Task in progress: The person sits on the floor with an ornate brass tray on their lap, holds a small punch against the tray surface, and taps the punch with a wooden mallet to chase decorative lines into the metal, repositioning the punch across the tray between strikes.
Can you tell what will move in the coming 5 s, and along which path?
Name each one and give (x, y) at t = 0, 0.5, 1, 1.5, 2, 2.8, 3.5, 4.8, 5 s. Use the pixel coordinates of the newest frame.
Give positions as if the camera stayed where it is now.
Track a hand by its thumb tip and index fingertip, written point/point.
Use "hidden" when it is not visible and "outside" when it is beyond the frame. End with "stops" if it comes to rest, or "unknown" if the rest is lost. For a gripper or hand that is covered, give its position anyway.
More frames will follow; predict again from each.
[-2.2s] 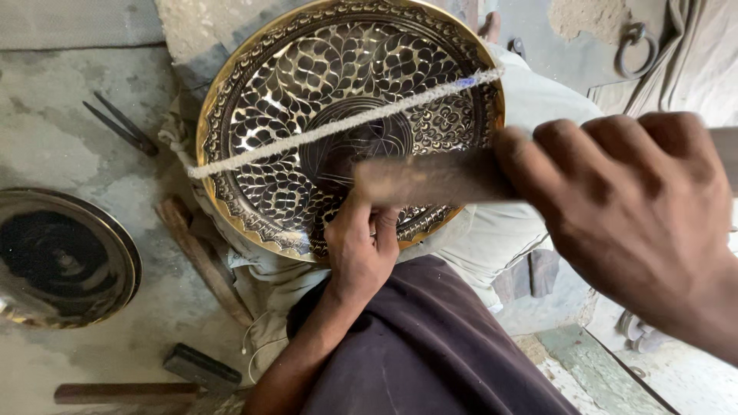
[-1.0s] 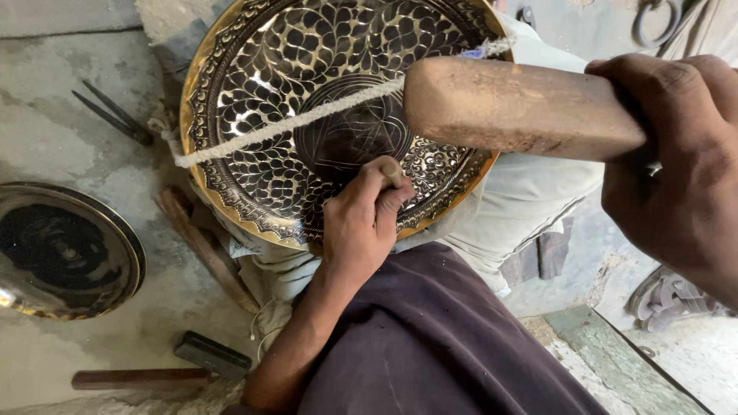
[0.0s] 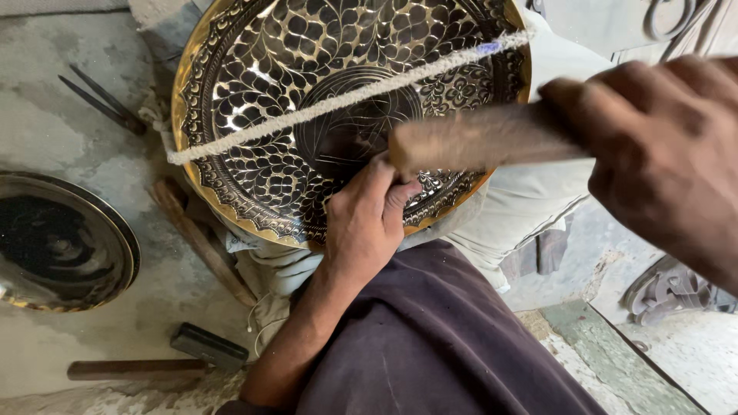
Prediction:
wooden mallet stick: (551, 130) (543, 117) (548, 121) (552, 138) (564, 154) (553, 200) (597, 255) (623, 302) (625, 240)
small metal punch: (405, 172) (403, 167) (405, 170) (405, 170) (430, 167) (260, 235) (217, 311) (161, 278) (300, 229)
left hand: (415, 177)/(406, 165) (413, 177)/(406, 158) (416, 177)/(407, 160) (412, 177)/(405, 163) (420, 182)/(430, 156) (302, 240)/(286, 235) (252, 312)/(228, 299) (182, 277)/(142, 260) (334, 242)/(314, 222)
right hand: (598, 126)/(564, 88) (584, 136)/(565, 75) (598, 130)/(563, 93) (587, 128)/(565, 97) (604, 170)/(609, 109) (523, 243)/(559, 208) (557, 265)/(567, 249) (552, 297)/(568, 265) (546, 255)/(578, 229)

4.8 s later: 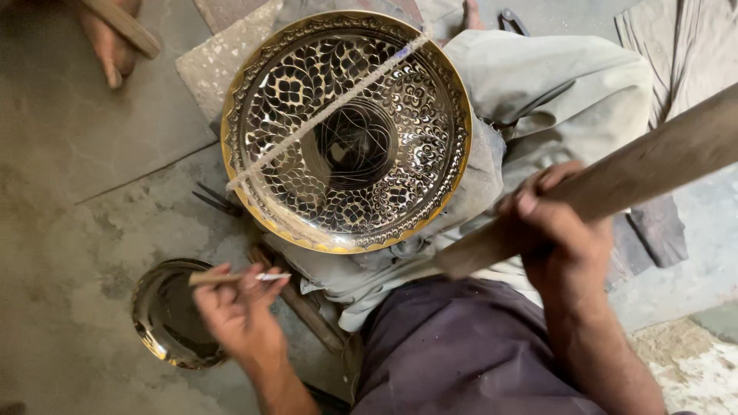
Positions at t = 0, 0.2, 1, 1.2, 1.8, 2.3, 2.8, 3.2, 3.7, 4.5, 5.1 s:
wooden mallet stick: (600, 190) (617, 148) (543, 117) (555, 86) (533, 105) (554, 89) (527, 130) (529, 126) (529, 146) (542, 147) (554, 122)
small metal punch: (236, 278) (313, 214) (412, 160) (411, 158) (413, 157) (416, 157) (417, 157) (417, 158) (418, 163) stops
left hand: (249, 274)/(225, 267) (341, 221)/(324, 208) (422, 180)/(410, 162) (422, 178)/(411, 162) (423, 176)/(414, 154) (424, 176)/(416, 151) (424, 177)/(418, 152) (422, 176)/(417, 152) (424, 180)/(422, 154) (416, 185)/(415, 152) (417, 186)/(413, 160)
right hand: (524, 207)/(540, 179) (543, 190)/(572, 158) (573, 117)/(561, 87) (545, 132)/(540, 86) (559, 130)/(536, 95) (561, 139)/(551, 82) (559, 144)/(551, 99) (557, 157)/(554, 115) (570, 156)/(564, 116) (575, 157)/(563, 126) (558, 165)/(536, 128)

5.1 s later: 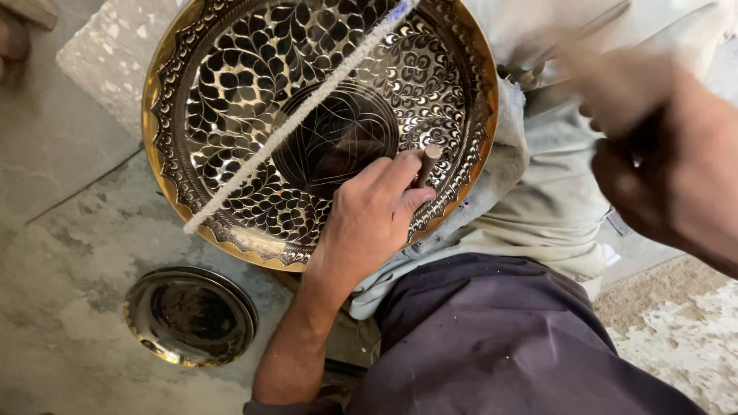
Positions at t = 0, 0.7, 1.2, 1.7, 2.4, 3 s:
wooden mallet stick: (617, 86) (564, 134) (613, 105) (564, 155) (649, 187) (573, 140)
small metal punch: (427, 165) (428, 169) (435, 164) (432, 170) (387, 194) (363, 199)
left hand: (432, 192)/(423, 159) (435, 192)/(428, 157) (434, 192)/(434, 155) (433, 192)/(431, 157) (409, 203)/(403, 171) (390, 200)/(363, 182)
right hand: (617, 146)/(592, 99) (625, 162)/(597, 85) (600, 159)/(633, 72) (623, 161)/(600, 117) (625, 228)/(666, 198) (605, 169)/(597, 107)

